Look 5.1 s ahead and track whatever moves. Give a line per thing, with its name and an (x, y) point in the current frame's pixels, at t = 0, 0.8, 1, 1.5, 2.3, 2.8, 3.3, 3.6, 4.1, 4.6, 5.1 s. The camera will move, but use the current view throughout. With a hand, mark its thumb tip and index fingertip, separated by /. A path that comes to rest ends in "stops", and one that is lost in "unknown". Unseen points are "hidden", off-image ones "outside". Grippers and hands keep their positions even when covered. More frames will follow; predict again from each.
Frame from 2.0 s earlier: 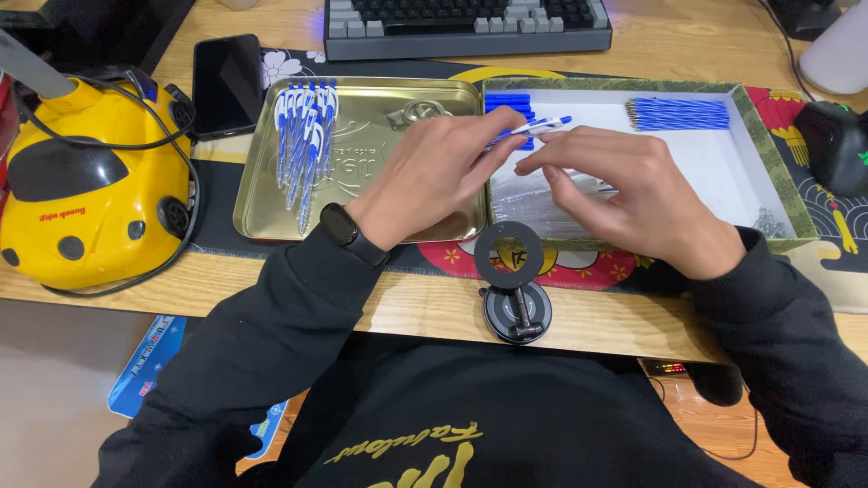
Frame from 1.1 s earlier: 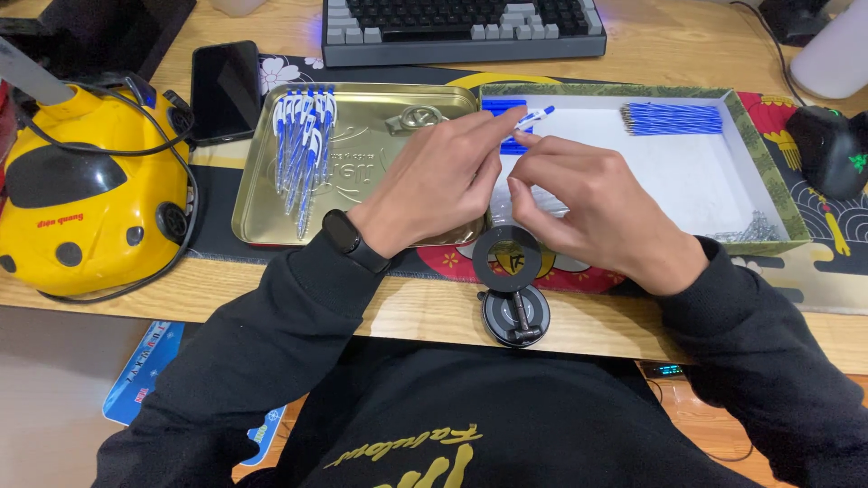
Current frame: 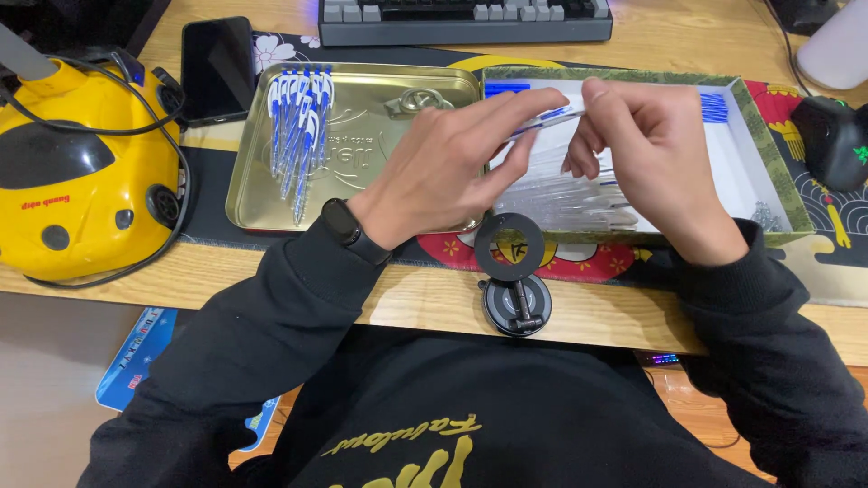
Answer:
blue pen plunger: hidden (638, 56) (677, 42) (695, 121) (525, 87) (509, 94) (504, 95) (505, 93) hidden hidden hidden
left hand: (529, 131)/(561, 99) (500, 125)/(559, 84) (512, 127)/(562, 92) (528, 138)/(570, 111) (524, 134)/(561, 104) (519, 137)/(564, 108) (517, 140)/(560, 115) stops
right hand: (588, 83)/(604, 161) (677, 42)/(646, 73) (710, 39)/(687, 51) (706, 126)/(704, 119) (531, 89)/(529, 85) (512, 107)/(519, 93) (507, 107)/(514, 92) (507, 109)/(516, 90) (529, 108)/(534, 110) (526, 157)/(517, 147) (523, 154)/(505, 141)

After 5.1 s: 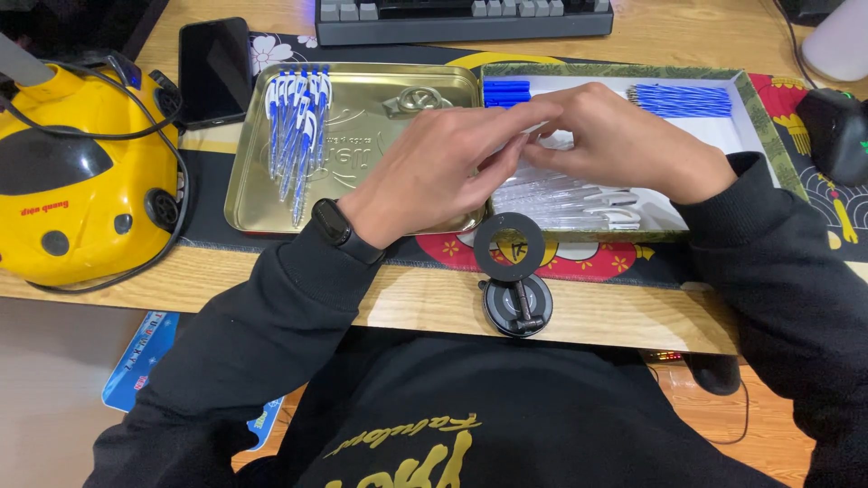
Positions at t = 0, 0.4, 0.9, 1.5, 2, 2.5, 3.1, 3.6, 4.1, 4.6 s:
left hand: (515, 143)/(561, 107) (516, 146)/(558, 111) (514, 145)/(562, 112) (517, 146)/(559, 120) (514, 146)/(554, 121) (515, 149)/(555, 124) (516, 151)/(557, 125) (515, 150)/(556, 121) (515, 154)/(552, 123) (500, 130)/(509, 125)
right hand: (522, 152)/(504, 139) (520, 151)/(504, 140) (523, 163)/(501, 148) (529, 157)/(511, 155) (520, 149)/(513, 142) (521, 150)/(508, 143) (522, 152)/(509, 147) (524, 152)/(505, 144) (532, 149)/(518, 145) (530, 155)/(523, 141)

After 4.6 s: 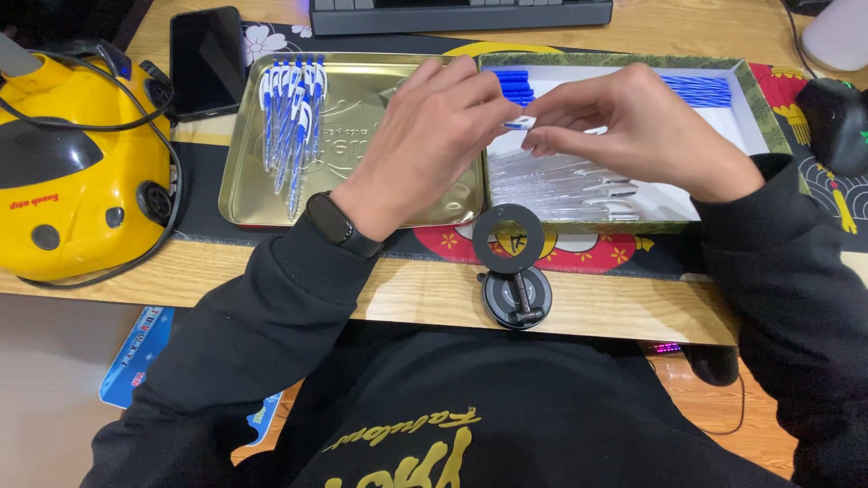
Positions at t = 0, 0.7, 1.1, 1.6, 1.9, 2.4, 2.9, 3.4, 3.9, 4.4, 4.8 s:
thin blue ink refill: hidden hidden (599, 86) (671, 111) (679, 118) (662, 119) (671, 111) (673, 110) hidden hidden hidden
left hand: (498, 121)/(507, 115) (455, 113)/(556, 79) (491, 122)/(543, 91) (492, 123)/(538, 95) (494, 119)/(539, 91) (494, 121)/(538, 95) (498, 122)/(541, 99) (496, 122)/(540, 99) (494, 126)/(536, 100) (499, 134)/(543, 109) (504, 133)/(547, 103)
right hand: (529, 146)/(521, 132) (558, 112)/(554, 116) (635, 78)/(633, 84) (722, 95)/(721, 91) (734, 103)/(735, 90) (674, 125)/(668, 125) (698, 91)/(687, 112) (706, 93)/(697, 116) (711, 89)/(698, 112) (698, 96)/(694, 129) (695, 87)/(687, 109)

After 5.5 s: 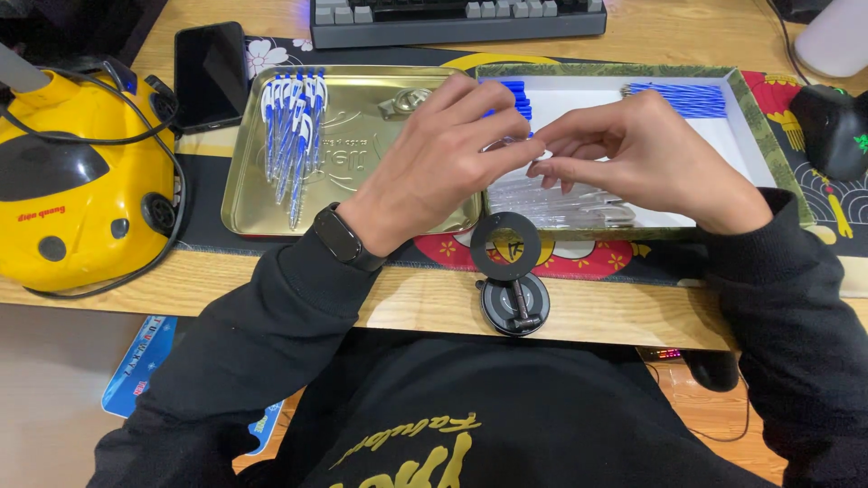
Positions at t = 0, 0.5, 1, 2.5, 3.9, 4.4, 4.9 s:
clear pen with white clip: (507, 141) (544, 138) (562, 134) hidden hidden hidden hidden
left hand: (524, 131)/(529, 144) (529, 147)/(545, 121) (569, 148)/(569, 122) (593, 171)/(578, 170) (542, 151)/(530, 167) (547, 150)/(522, 172) (540, 135)/(515, 157)
right hand: (540, 176)/(531, 162) (606, 139)/(591, 139) (742, 200)/(703, 199) (583, 138)/(578, 157) (575, 144)/(568, 152) (568, 154)/(559, 153) (565, 161)/(551, 160)

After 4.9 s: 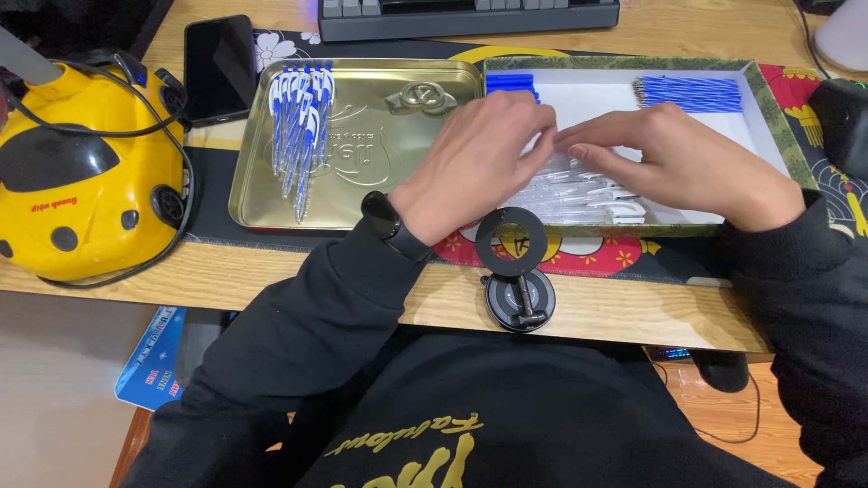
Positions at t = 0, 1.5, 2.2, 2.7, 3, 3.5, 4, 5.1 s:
clear pen with white clip: hidden hidden hidden hidden (419, 78) (431, 95) (440, 92) (509, 81)
blue and white pen: hidden hidden (330, 78) (345, 97) stops
left hand: (549, 131)/(524, 153) (412, 110)/(390, 90) (413, 112)/(391, 115) (429, 121)/(431, 136) (418, 123)/(413, 125) (411, 126)/(408, 131) (432, 116)/(420, 124) (508, 96)/(503, 96)

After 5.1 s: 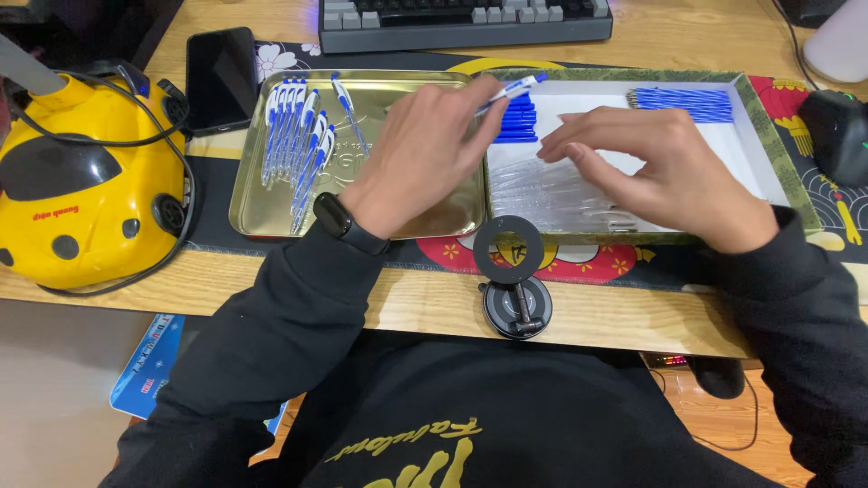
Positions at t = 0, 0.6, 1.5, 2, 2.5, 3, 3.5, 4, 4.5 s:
clear pen with white clip: (505, 94) (514, 115) (516, 111) (527, 105) (529, 92) (547, 118) hidden hidden hidden
blue pen plunger: (540, 77) (549, 102) (554, 96) (551, 90) (569, 67) (582, 82) (596, 98) (588, 88) hidden
left hand: (503, 108)/(499, 108) (508, 125)/(491, 143) (509, 123)/(505, 131) (509, 134)/(531, 91) (512, 115)/(540, 79) (534, 129)/(560, 109) (542, 132)/(589, 87) (532, 124)/(571, 80) (513, 127)/(570, 91)
right hand: (568, 153)/(549, 163) (537, 172)/(529, 190) (525, 168)/(522, 179) (506, 175)/(509, 185) (574, 116)/(565, 187) (578, 85)/(591, 167) (608, 65)/(603, 139) (597, 81)/(591, 87) (513, 140)/(536, 133)

